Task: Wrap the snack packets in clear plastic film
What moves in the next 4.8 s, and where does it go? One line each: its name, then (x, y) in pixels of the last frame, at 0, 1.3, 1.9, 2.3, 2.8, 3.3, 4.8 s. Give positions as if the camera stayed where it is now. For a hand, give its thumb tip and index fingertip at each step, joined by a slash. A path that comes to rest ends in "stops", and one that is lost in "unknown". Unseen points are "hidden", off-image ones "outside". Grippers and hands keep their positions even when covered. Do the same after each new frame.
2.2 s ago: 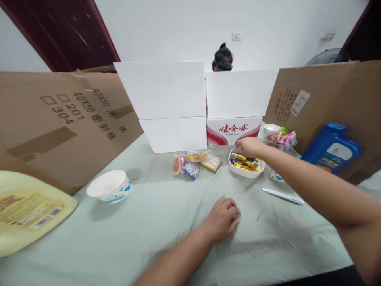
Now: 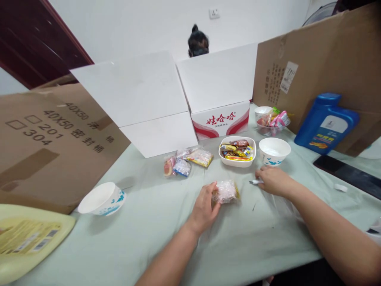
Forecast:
golden yellow snack packet: (226, 191) (224, 190) (223, 189) (223, 190) (238, 156) stops
clear plastic film sheet: (226, 191) (223, 187) (217, 202) (220, 209) (232, 207) (217, 218) (217, 208)
white utility knife: (260, 182) (276, 187) stops
left hand: (217, 200)/(217, 184) (209, 194)/(211, 191) (206, 228)/(208, 227) (215, 219)/(212, 183) (214, 230)/(211, 190) (199, 194)/(197, 190) (188, 205)/(191, 201)
right hand: (257, 183)/(253, 179) (235, 185)/(231, 184) (238, 187)/(236, 192) (232, 199)/(223, 184) (246, 159)/(242, 152) (230, 214)/(225, 184) (240, 188)/(237, 186)

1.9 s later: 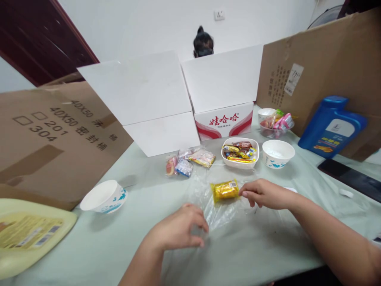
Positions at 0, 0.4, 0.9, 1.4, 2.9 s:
golden yellow snack packet: (225, 191) (225, 192) (241, 157) stops
clear plastic film sheet: (219, 203) (222, 211) (233, 208) (218, 220) (218, 210)
left hand: (208, 229)/(210, 229) (216, 220)/(214, 184) (216, 231)/(213, 190) (201, 195)/(198, 190) (190, 206)/(192, 201)
right hand: (241, 189)/(238, 194) (234, 201)/(225, 186) (249, 161)/(245, 154) (232, 216)/(227, 185) (242, 189)/(240, 187)

